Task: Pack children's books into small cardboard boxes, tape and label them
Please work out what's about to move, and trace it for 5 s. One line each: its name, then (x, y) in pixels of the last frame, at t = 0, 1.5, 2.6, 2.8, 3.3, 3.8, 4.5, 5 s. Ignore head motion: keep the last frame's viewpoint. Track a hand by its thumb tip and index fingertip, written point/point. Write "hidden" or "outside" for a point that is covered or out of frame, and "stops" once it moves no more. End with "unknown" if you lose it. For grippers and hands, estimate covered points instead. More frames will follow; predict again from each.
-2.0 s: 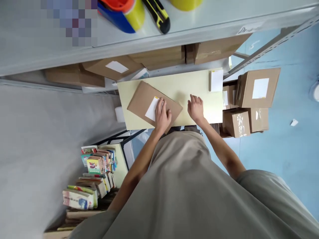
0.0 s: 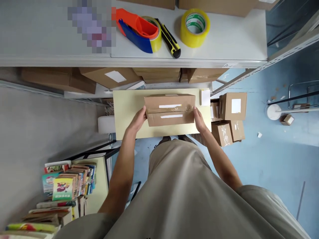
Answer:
taped cardboard box with white labels: (170, 110) (174, 106) (178, 103) stops
white label with yellow corner: (205, 97) (205, 97) (205, 95) (206, 102) (206, 108) (213, 119) (210, 105) (201, 104)
left hand: (144, 102)/(153, 108) (168, 121)/(160, 116) (201, 107)/(198, 92) (205, 109)/(204, 96) (203, 114)/(201, 104) (215, 97)/(214, 108) (207, 110)/(200, 111) (197, 111)/(191, 113)
right hand: (195, 105)/(188, 105) (191, 121)/(193, 104) (207, 99)/(202, 96) (209, 107)/(203, 107) (209, 115)/(204, 117) (215, 111)/(212, 113) (213, 95)/(210, 96) (205, 94)/(203, 94)

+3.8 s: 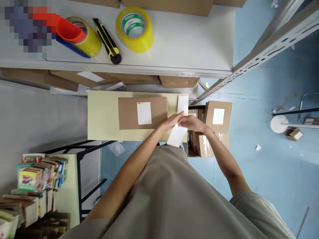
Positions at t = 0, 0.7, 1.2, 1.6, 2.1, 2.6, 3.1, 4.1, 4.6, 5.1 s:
white label with yellow corner: (177, 134) (162, 122) (147, 120) (84, 115) outside outside outside (3, 121) (49, 124) (65, 118)
white label backing paper: hidden hidden hidden hidden hidden hidden hidden hidden outside (8, 118)
left hand: (180, 110)/(184, 120) (150, 128)/(154, 126) (136, 129)/(141, 127) (85, 124)/(97, 125) outside outside outside (23, 128)/(30, 129) (38, 108)/(41, 112) (49, 96)/(60, 105)
right hand: (177, 125)/(178, 126) (167, 110)/(170, 108) (152, 108)/(158, 107) (85, 122)/(96, 117) outside outside outside (11, 126)/(40, 125) (52, 121)/(68, 124) (76, 124)/(85, 126)

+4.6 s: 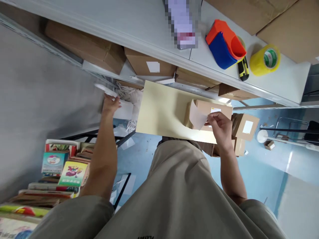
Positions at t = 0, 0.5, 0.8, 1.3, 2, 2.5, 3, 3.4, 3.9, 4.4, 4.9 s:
white label with yellow corner: (198, 116) (206, 114) (211, 115) (221, 120) (218, 125) (215, 114) (213, 115) (212, 115) (212, 115) (210, 115) (209, 114)
white label backing paper: (106, 90) (120, 98) hidden hidden hidden hidden hidden hidden hidden hidden hidden
left hand: (135, 92)/(133, 96) (159, 84)/(154, 93) (217, 120)/(206, 121) (224, 122)/(213, 124) (219, 126)/(211, 127) (212, 113)/(209, 115) (208, 115)/(207, 117) (209, 115)/(207, 118) (207, 115)/(206, 118) (206, 115)/(205, 118) (206, 114)/(203, 115)
right hand: (207, 115)/(207, 119) (218, 120)/(215, 122) (211, 130)/(208, 129) (232, 121)/(226, 122) (228, 131)/(225, 133) (222, 113)/(218, 116) (219, 114)/(216, 117) (217, 115)/(215, 117) (217, 115)/(215, 117) (216, 114)/(215, 118) (214, 116)/(212, 117)

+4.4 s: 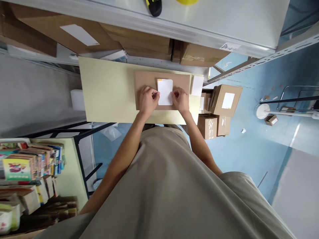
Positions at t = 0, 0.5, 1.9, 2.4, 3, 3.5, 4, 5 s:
taped cardboard box with white labels: (162, 90) (162, 90) (162, 90) (166, 103) (173, 142) (206, 156) (230, 138) (228, 103)
left hand: (158, 93)/(157, 96) (159, 92)/(158, 94) (147, 117)/(128, 102) (140, 106)/(133, 99) (158, 142)/(154, 134) (190, 149)/(189, 140) (215, 125)/(217, 116) (217, 94)/(221, 87)
right hand: (170, 90)/(173, 95) (171, 92)/(172, 95) (180, 113)/(190, 99) (193, 110)/(194, 98) (192, 143)/(192, 134) (217, 161)/(214, 156) (229, 150)/(225, 147) (214, 120)/(211, 118)

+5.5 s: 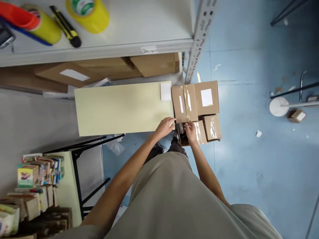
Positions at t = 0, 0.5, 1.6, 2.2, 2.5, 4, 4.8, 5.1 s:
taped cardboard box with white labels: (184, 103) (138, 134) hidden hidden hidden hidden hidden hidden
green and yellow children's book: (25, 177) (25, 177) (25, 177) (27, 178) outside (22, 121) outside outside
left hand: (174, 123)/(177, 120) (95, 152)/(101, 144) (10, 207)/(14, 201) (33, 186)/(37, 183) (7, 189)/(17, 184) (16, 132)/(29, 124) outside outside
right hand: (186, 122)/(186, 120) (96, 143)/(105, 139) (7, 183)/(18, 175) (27, 170)/(29, 169) outside/(10, 173) (18, 123)/(42, 122) outside outside/(11, 129)

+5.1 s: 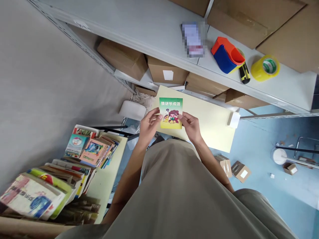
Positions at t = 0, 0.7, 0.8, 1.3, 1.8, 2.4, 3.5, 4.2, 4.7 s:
green and yellow children's book: (170, 113) (170, 105) (170, 106) (166, 107) (156, 102) (156, 111) (155, 112) (155, 114) (168, 112)
left hand: (162, 115)/(161, 109) (172, 118)/(172, 112) (170, 116)/(169, 112) (160, 109)/(161, 110) (160, 114)/(160, 108) (151, 113)/(152, 111) (145, 116)/(147, 111) (141, 112)/(148, 112) (173, 120)/(176, 116)
right hand: (178, 115)/(173, 116) (166, 113)/(167, 108) (171, 111)/(168, 109) (172, 110)/(169, 110) (155, 112)/(154, 107) (163, 110)/(161, 109) (166, 112)/(163, 110) (165, 113)/(163, 116) (152, 116)/(151, 117)

